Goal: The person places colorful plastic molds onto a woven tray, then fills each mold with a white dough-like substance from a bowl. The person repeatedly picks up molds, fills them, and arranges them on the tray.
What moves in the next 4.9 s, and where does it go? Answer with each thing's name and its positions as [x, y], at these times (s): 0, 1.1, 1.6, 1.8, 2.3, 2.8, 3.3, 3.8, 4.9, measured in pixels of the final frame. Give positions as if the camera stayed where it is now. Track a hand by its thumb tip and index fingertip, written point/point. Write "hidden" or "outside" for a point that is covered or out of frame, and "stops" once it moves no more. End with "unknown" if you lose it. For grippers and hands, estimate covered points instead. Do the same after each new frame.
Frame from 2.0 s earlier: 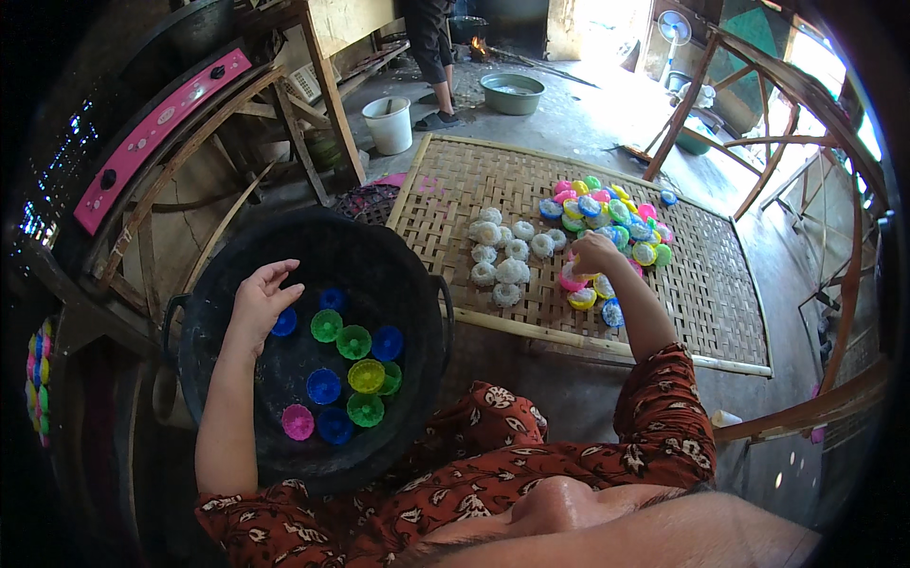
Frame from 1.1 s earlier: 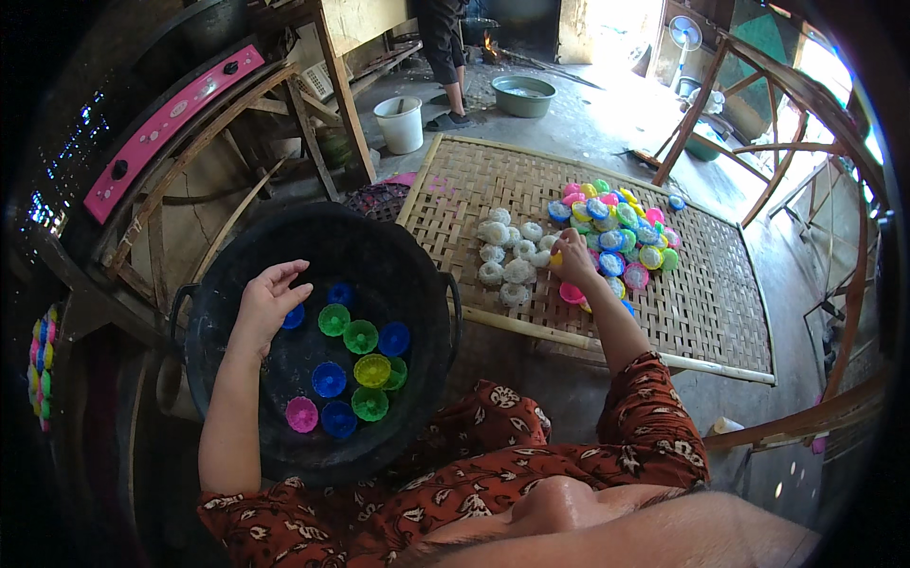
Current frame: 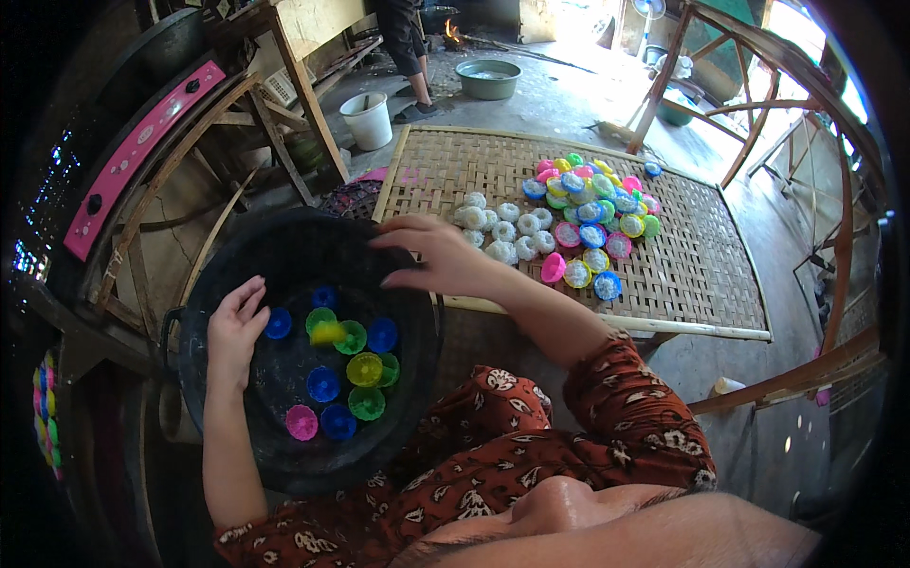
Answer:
black plastic basin: [306, 349] [306, 349] [306, 349] [306, 349] [306, 349] [308, 343] [302, 346] [326, 253] [407, 148]
yellow plastic mold: [327, 334] [314, 357] stops
yellow plastic mold: [577, 274] [599, 260] [531, 267] [532, 231] [343, 387] stops
blue plastic mold: [607, 285] [607, 285] [607, 285] [607, 285] [607, 285] [583, 287] [566, 274] [388, 198] hidden
left hand: [263, 316]/[257, 281] [238, 398]/[235, 370] [234, 395]/[225, 376] [236, 396]/[227, 375] [283, 338]/[275, 304] [221, 368]/[202, 336] [265, 468]/[268, 450] [251, 373]/[252, 361] [370, 188]/[373, 195]
right hand: [404, 279]/[394, 249] [568, 285]/[563, 271] [528, 276]/[539, 252] [525, 246]/[541, 225] [525, 256]/[534, 231] [597, 289]/[596, 292] [570, 283]/[576, 272] [423, 231]/[424, 205] [519, 177]/[529, 156]

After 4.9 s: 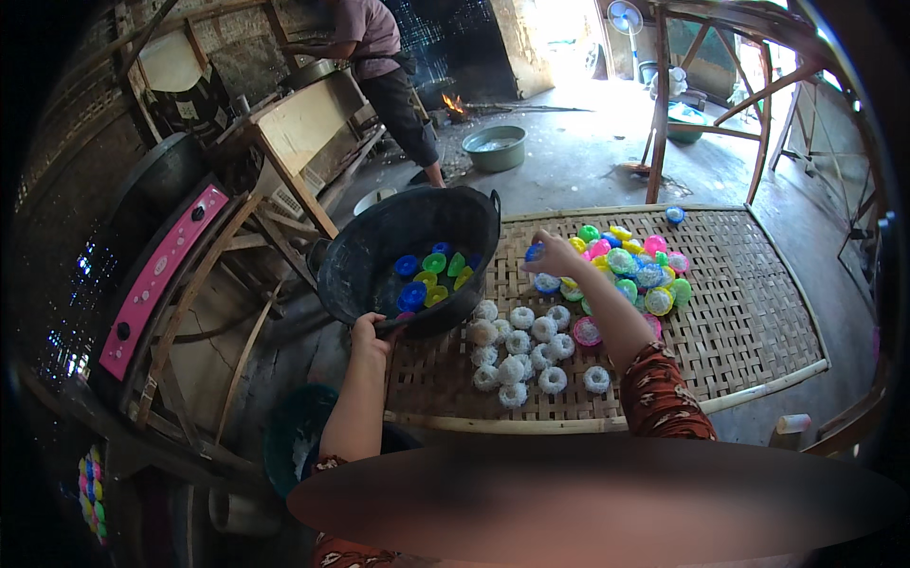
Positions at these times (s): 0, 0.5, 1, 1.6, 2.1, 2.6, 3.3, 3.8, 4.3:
black plastic basin: [408, 261] [391, 283] [396, 292] [400, 287] [347, 275] [352, 285] [400, 304] [599, 260] [780, 303]
blue plastic mold: [535, 253] [521, 233] hidden hidden hidden hidden hidden hidden hidden
yellow plastic mold: hidden hidden hidden hidden [577, 246] [554, 349] [535, 271] [595, 292] hidden
left hand: [376, 312]/[382, 317] [358, 340]/[362, 344] [357, 356]/[355, 355] [377, 345]/[378, 348] [303, 367]/[313, 365] [307, 385]/[315, 383] [346, 398]/[345, 397] [493, 337]/[502, 335] [589, 372]/[585, 347]
right hand: [528, 272]/[537, 243] [502, 250]/[527, 234] [534, 253]/[541, 241] [586, 275]/[585, 270] [566, 270]/[564, 258] [553, 348]/[557, 334] [562, 282]/[559, 257] [651, 370]/[646, 361] [755, 358]/[760, 346]

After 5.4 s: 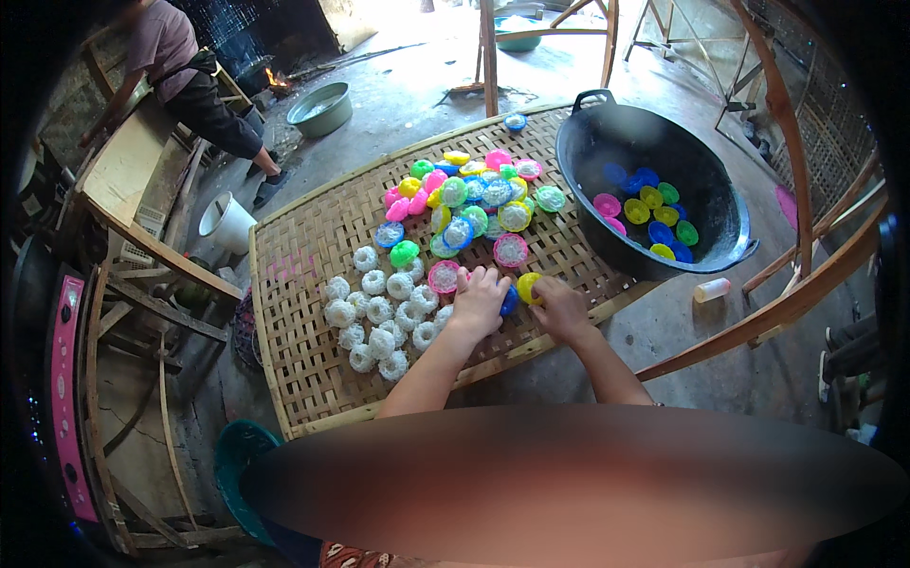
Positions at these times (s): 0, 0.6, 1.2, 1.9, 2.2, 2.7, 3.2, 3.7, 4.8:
yellow plastic mold: [529, 288] [630, 210] hidden hidden hidden hidden hidden hidden hidden
blue plastic mold: [508, 300] [495, 272] [507, 326] hidden hidden hidden hidden hidden hidden
pink plastic mold: [445, 275] [445, 275] [445, 275] [449, 279] [450, 280] [437, 246] [441, 268] [634, 162] hidden
pink plastic mold: hidden hidden [483, 278] [488, 250] [493, 277] [644, 186] [655, 195] hidden hidden
blue plastic mold: hidden hidden hidden hidden [459, 232] [459, 232] [459, 232] [458, 227] [557, 158]
left hand: [494, 315]/[505, 280] [506, 293]/[488, 253] [493, 304]/[487, 257] [491, 258]/[463, 228] [477, 267]/[438, 229] [465, 259]/[417, 224] [449, 291]/[422, 234] [478, 237]/[433, 199] [456, 259]/[412, 215]
right hand: [538, 299]/[542, 287] [600, 216]/[615, 185] [510, 341]/[509, 307] [524, 262]/[534, 207] [490, 292]/[474, 251] [564, 197]/[581, 163] [446, 288]/[454, 268] [622, 155]/[646, 141] [551, 182]/[562, 154]

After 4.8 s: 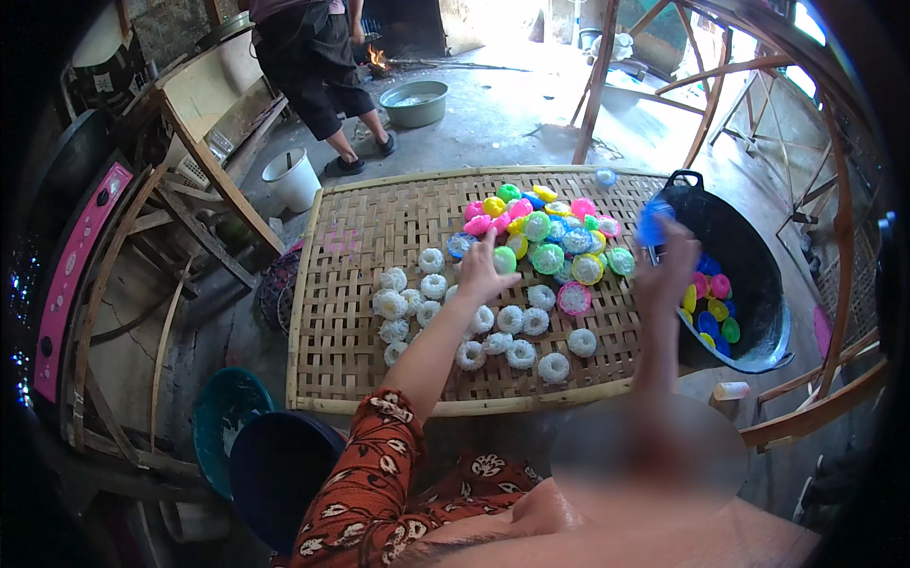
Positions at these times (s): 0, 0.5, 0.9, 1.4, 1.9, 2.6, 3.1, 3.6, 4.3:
green plastic mold: [503, 260] [494, 246] [510, 269] [718, 291] hidden hidden hidden hidden hidden
green plastic mold: hidden hidden [477, 261] [469, 239] [606, 230] hidden hidden hidden hidden
blue plastic mold: [461, 246] [461, 246] [461, 246] [462, 243] [463, 240] [462, 215] [480, 214] [517, 232] [724, 230]
pink plastic mold: hidden hidden hidden hidden hidden hidden hidden [492, 217] [449, 228]
left hand: [517, 286]/[490, 229] [510, 246]/[508, 241] [489, 254]/[463, 242] [480, 241]/[471, 239] [481, 232]/[460, 209] [475, 236]/[429, 193] [451, 228]/[448, 211] [493, 226]/[486, 217] [447, 225]/[440, 215]
right hand: [637, 243]/[656, 220] [504, 272]/[511, 236] [515, 287]/[507, 248] [662, 248]/[685, 225] [607, 241]/[613, 217] [473, 216]/[467, 221] [484, 232]/[488, 210] [523, 260]/[523, 235] [702, 232]/[738, 213]

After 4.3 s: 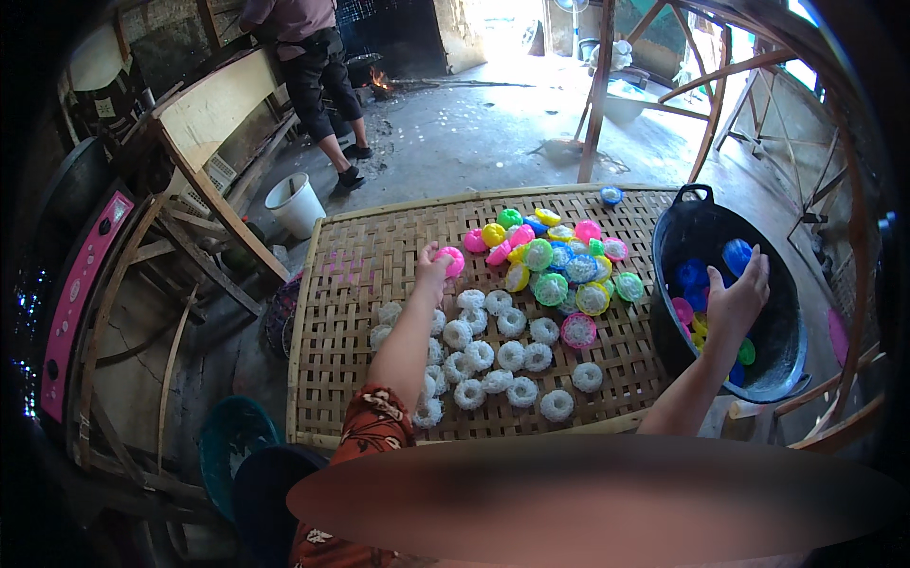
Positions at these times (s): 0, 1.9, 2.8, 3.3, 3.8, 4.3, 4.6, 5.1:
yellow plastic mold: [518, 277] [729, 269] hidden hidden hidden hidden hidden hidden
pink plastic mold: [579, 331] [579, 331] [564, 332] [579, 334] [727, 297] hidden hidden hidden
green plastic mold: [550, 288] [550, 288] [551, 285] [528, 294] [495, 307] [554, 355] [562, 364] hidden
left hand: [447, 259]/[440, 248] [492, 321]/[490, 276] [563, 293]/[528, 263] [530, 311]/[563, 288] [508, 326]/[496, 277] [550, 392]/[544, 318] [504, 381]/[492, 311] [521, 316]/[516, 278]
right hand: [714, 258]/[751, 235] [728, 276]/[748, 264] [572, 337]/[579, 335] [580, 343]/[591, 325] [686, 299]/[716, 280] [567, 360]/[565, 349] [578, 372]/[584, 349] [629, 302]/[640, 289]

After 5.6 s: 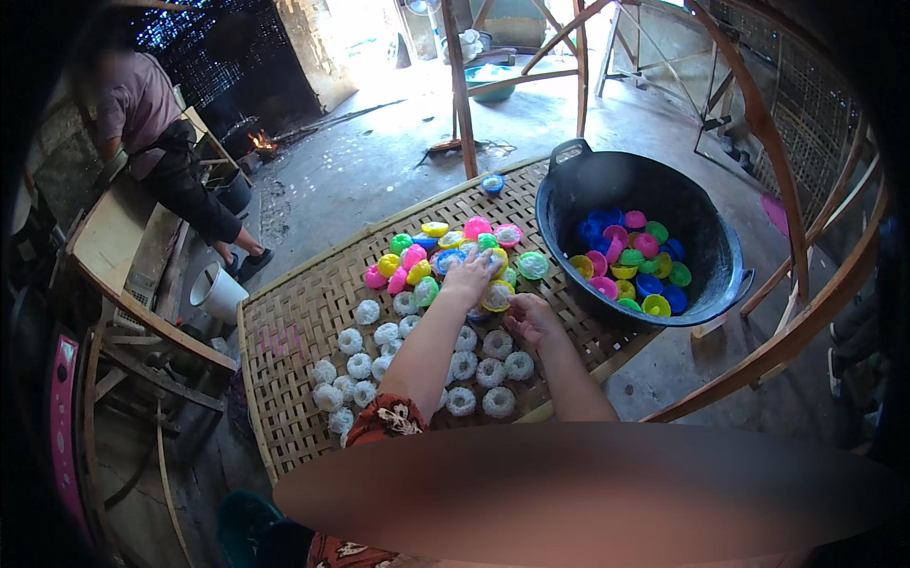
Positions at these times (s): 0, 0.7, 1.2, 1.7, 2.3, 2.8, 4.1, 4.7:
yellow plastic mold: [498, 295] [619, 246] hidden hidden hidden hidden hidden hidden
blue plastic mold: [481, 261] [457, 300] [539, 323] [631, 247] [624, 267] hidden hidden hidden
blue plastic mold: hidden [479, 304] [477, 302] [482, 301] [502, 273] [616, 217] hidden hidden
blue plastic mold: hidden hidden hidden hidden [451, 291] [453, 293] [605, 206] [619, 266]
green plastic mold: [425, 291] [425, 291] [425, 291] [425, 291] [425, 291] [425, 291] [442, 284] [439, 277]
left hand: [478, 276]/[498, 257] [436, 284]/[462, 293] [491, 304]/[472, 285] [496, 316]/[470, 267] [483, 305]/[459, 256] [455, 310]/[451, 299] [456, 293]/[412, 267] [435, 292]/[396, 260]
right hand: [509, 297]/[514, 295] [599, 272]/[610, 248] [535, 348]/[540, 319] [606, 275]/[625, 246] [495, 299]/[500, 271] [592, 237]/[608, 205] [580, 226]/[593, 195] [440, 279]/[438, 264]

